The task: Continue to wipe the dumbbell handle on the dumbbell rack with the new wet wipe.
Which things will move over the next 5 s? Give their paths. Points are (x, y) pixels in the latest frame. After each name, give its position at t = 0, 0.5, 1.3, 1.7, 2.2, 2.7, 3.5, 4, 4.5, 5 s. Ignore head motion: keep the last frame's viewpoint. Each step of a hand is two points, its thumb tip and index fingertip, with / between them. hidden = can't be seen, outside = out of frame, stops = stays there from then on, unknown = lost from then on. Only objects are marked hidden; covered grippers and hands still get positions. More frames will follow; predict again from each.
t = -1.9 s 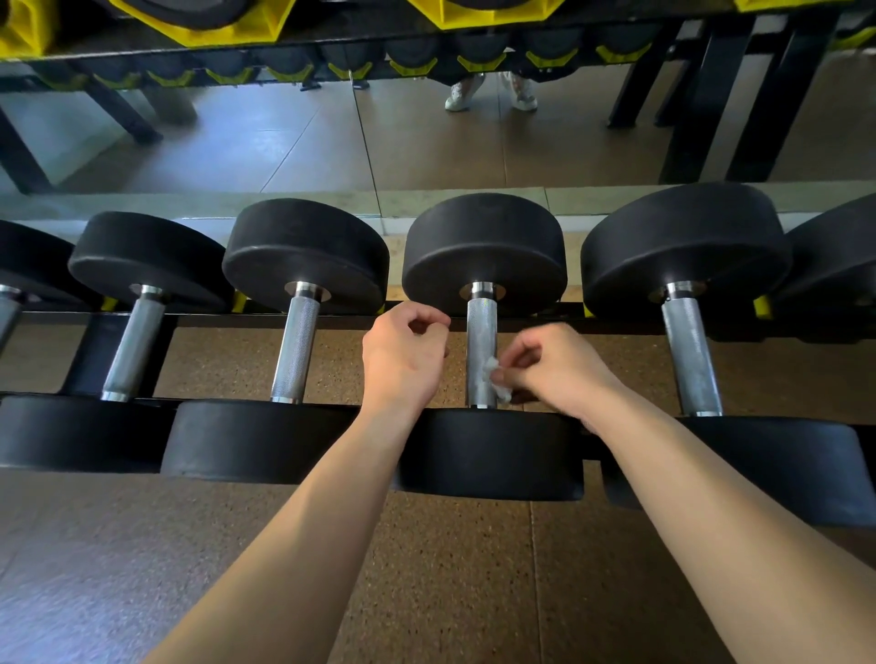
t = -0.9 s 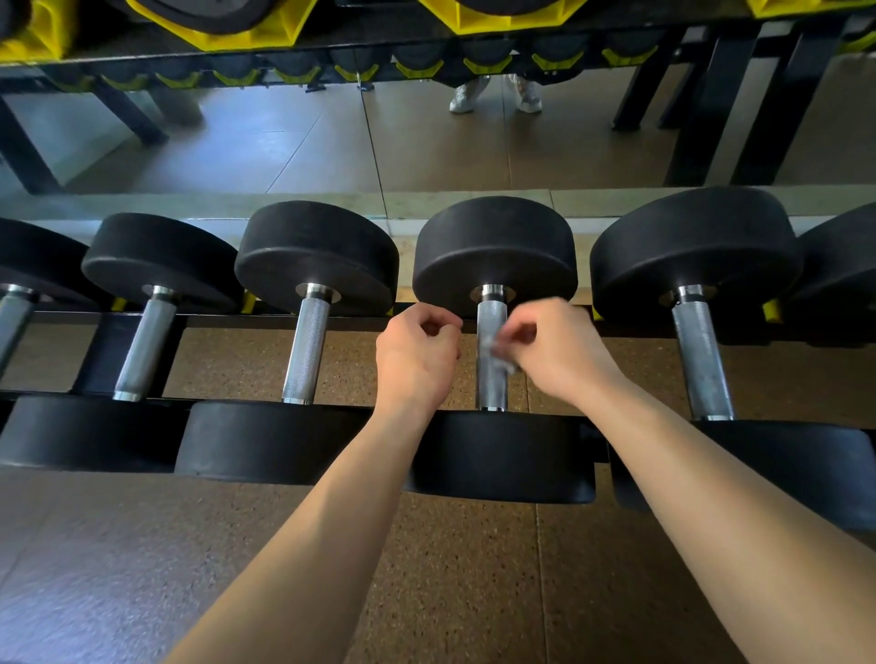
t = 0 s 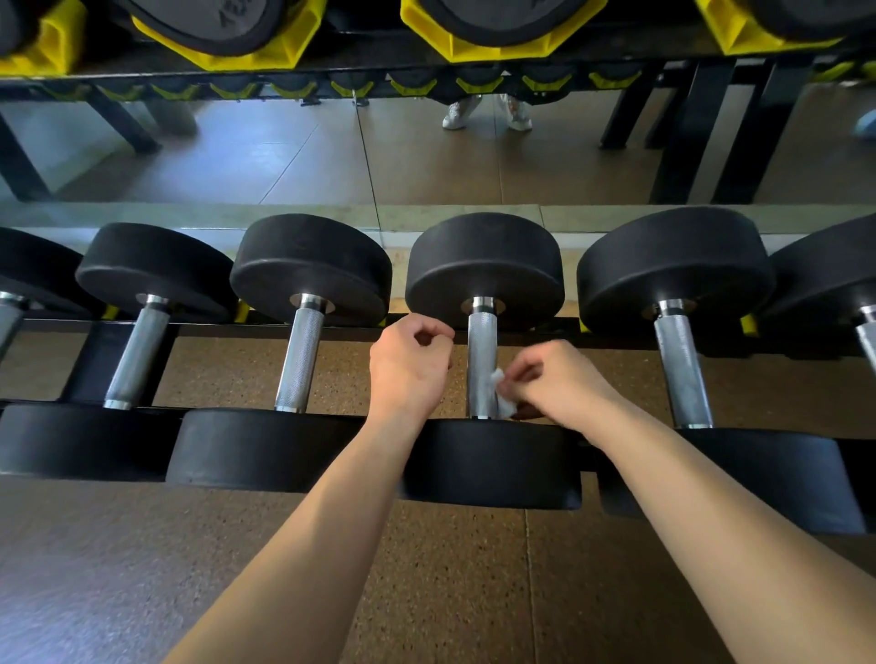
white wet wipe: (502, 393) (492, 352) (476, 346) (469, 383) (469, 365) (479, 337) (490, 346) (490, 350) (502, 311) (489, 361)
left hand: (440, 332)/(454, 328) (478, 340)/(483, 332) (477, 339)/(472, 338) (472, 378)/(465, 379) (470, 364)/(463, 360) (487, 334)/(487, 332) (493, 340)/(494, 342) (486, 346)/(483, 343) (448, 321)/(456, 317) (443, 325)/(452, 318)
right hand: (493, 383)/(495, 382) (488, 345)/(491, 337) (531, 355)/(524, 355) (529, 358)/(519, 362) (528, 357)/(520, 362) (528, 356)/(520, 360) (525, 355)/(518, 363) (517, 350)/(505, 340) (501, 304)/(505, 296) (483, 350)/(482, 345)

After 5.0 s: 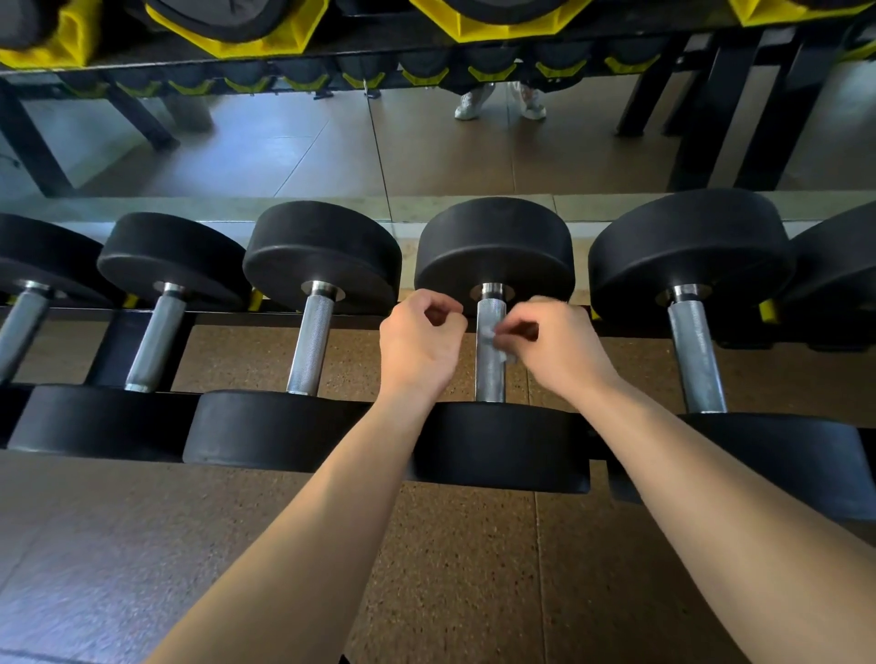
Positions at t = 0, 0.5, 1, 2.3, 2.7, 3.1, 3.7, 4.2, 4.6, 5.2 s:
white wet wipe: (498, 346) (486, 386) (499, 373) (276, 302) (314, 304) (307, 322) (306, 302) (300, 342) (309, 321) (303, 317)
left hand: (452, 310)/(461, 303) (452, 311)/(461, 307) (446, 311)/(455, 304) (274, 302)/(274, 301) (307, 305)/(316, 289) (301, 310)/(305, 306) (304, 299)/(305, 296) (304, 342)/(296, 339) (311, 324)/(304, 320) (304, 317)/(298, 316)
right hand: (492, 335)/(491, 331) (481, 385)/(482, 375) (490, 362)/(495, 358) (320, 325)/(318, 316) (328, 345)/(310, 342) (326, 344)/(310, 349) (327, 345)/(313, 347) (323, 343)/(310, 350) (324, 344)/(307, 353) (324, 345)/(303, 357)

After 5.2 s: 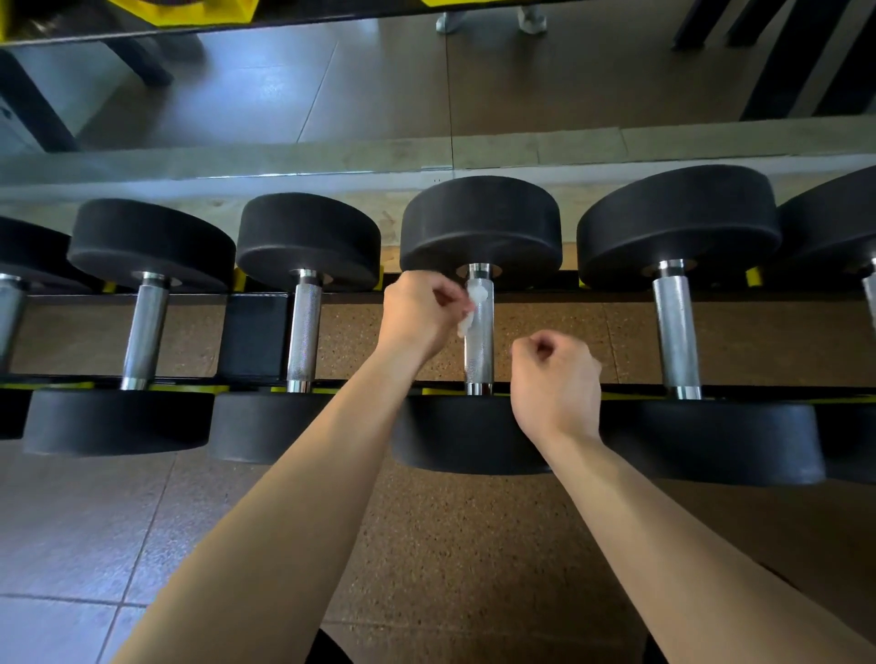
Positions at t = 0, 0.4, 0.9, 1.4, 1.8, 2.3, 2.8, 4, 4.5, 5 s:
white wet wipe: (472, 304) (490, 303) (492, 305) (497, 329) (502, 287) (481, 290) (473, 293) (494, 335) (470, 362) (468, 356)
left hand: (471, 304)/(469, 303) (489, 302)/(486, 299) (486, 304)/(488, 305) (492, 333)/(487, 327) (447, 313)/(448, 308) (445, 309)/(442, 304) stops
right hand: (524, 339)/(508, 353) (524, 341)/(508, 361) (525, 340)/(510, 359) (496, 333)/(494, 302) (503, 288)/(501, 271) (483, 289)/(482, 283) (479, 291)/(479, 286) (484, 332)/(491, 327) (468, 361)/(473, 353) (466, 355)/(473, 348)

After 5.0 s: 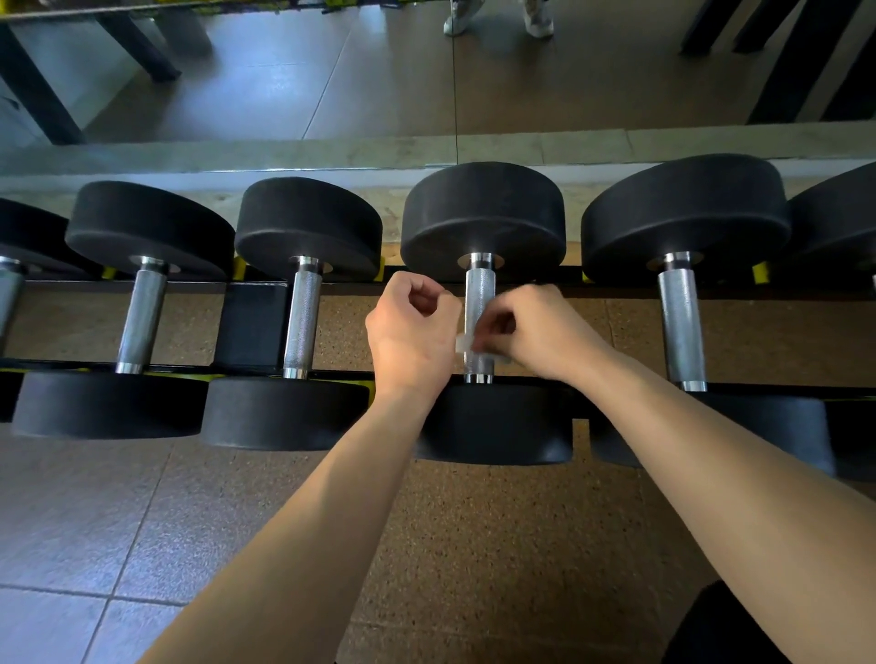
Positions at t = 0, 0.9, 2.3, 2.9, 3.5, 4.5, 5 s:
white wet wipe: (468, 345) (497, 336) (455, 283) (471, 275) (465, 338) (166, 342) (242, 328)
left hand: (443, 294)/(443, 289) (447, 295)/(445, 290) (463, 292)/(455, 286) (473, 272)/(469, 266) (460, 330)/(460, 331) (178, 310)/(171, 320) (238, 314)/(237, 313)
right hand: (466, 344)/(473, 337) (493, 326)/(493, 323) (521, 314)/(504, 302) (527, 319)/(513, 319) (524, 318)/(510, 323) (317, 269)/(346, 248) (295, 344)/(310, 342)

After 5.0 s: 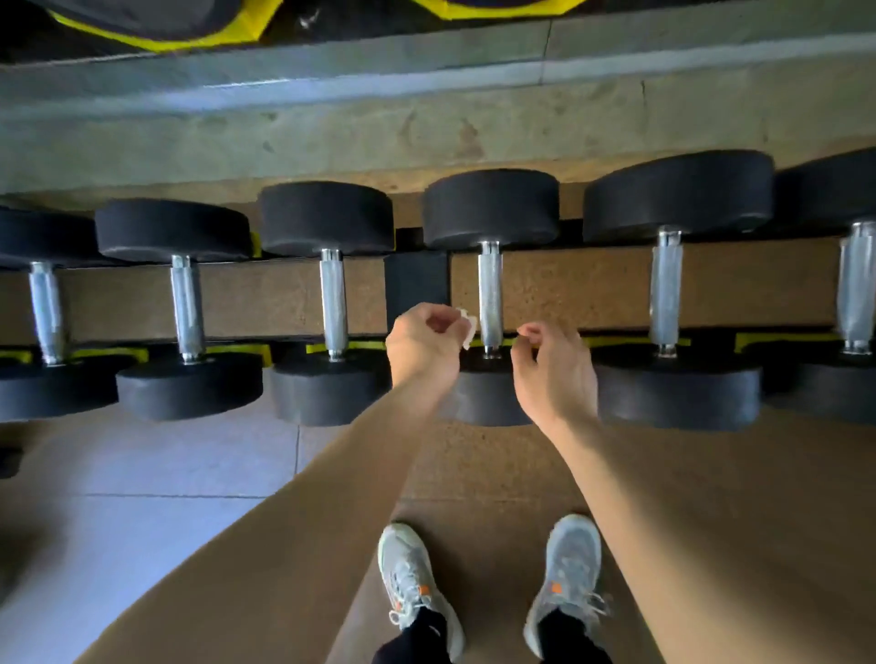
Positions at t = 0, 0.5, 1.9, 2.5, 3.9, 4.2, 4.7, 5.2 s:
white wet wipe: (468, 327) (487, 275) (482, 335) (484, 316) (485, 272) (492, 267) (482, 297) (496, 280)
left hand: (462, 314)/(458, 312) (485, 271)/(484, 264) (475, 326)/(479, 328) (482, 311)/(481, 310) (434, 293)/(458, 311) stops
right hand: (521, 339)/(521, 330) (537, 330)/(522, 331) (537, 341)/(522, 335) (500, 315)/(493, 291) (487, 285)/(487, 270) (493, 282)/(490, 269) (488, 310)/(484, 304) (496, 281)/(494, 274)

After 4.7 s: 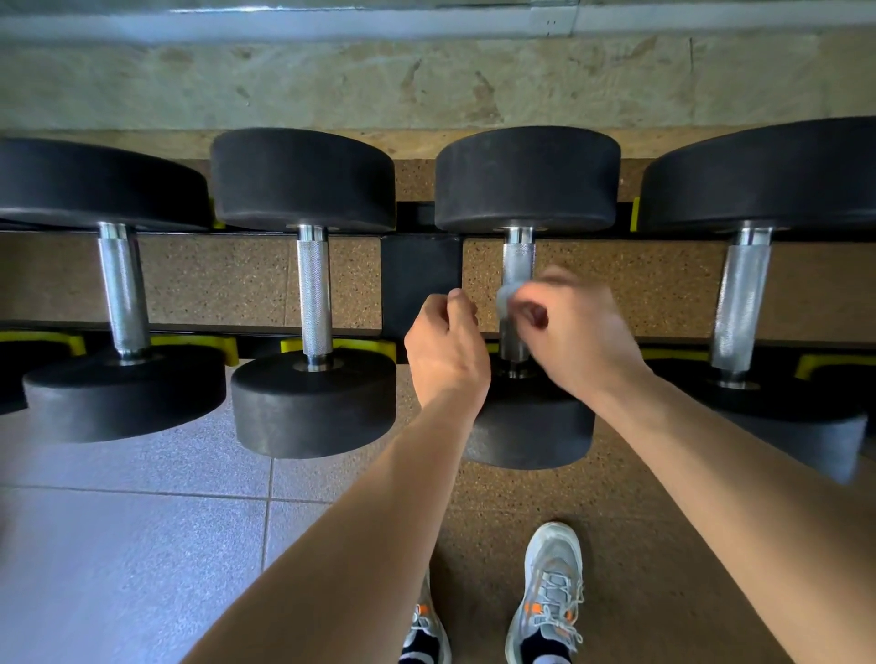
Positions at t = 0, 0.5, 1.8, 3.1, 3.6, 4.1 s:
white wet wipe: (508, 298) (528, 278) (534, 321) (523, 271) (524, 255) (516, 273)
left hand: (450, 290)/(473, 317) (454, 290)/(477, 316) (459, 289)/(480, 312) (524, 269)/(519, 265) (524, 251)/(519, 261) (514, 260)/(507, 263)
right hand: (514, 316)/(509, 307) (528, 280)/(525, 270) (536, 318)/(532, 307) (537, 289)/(520, 259) (569, 296)/(554, 274) (565, 320)/(546, 305)

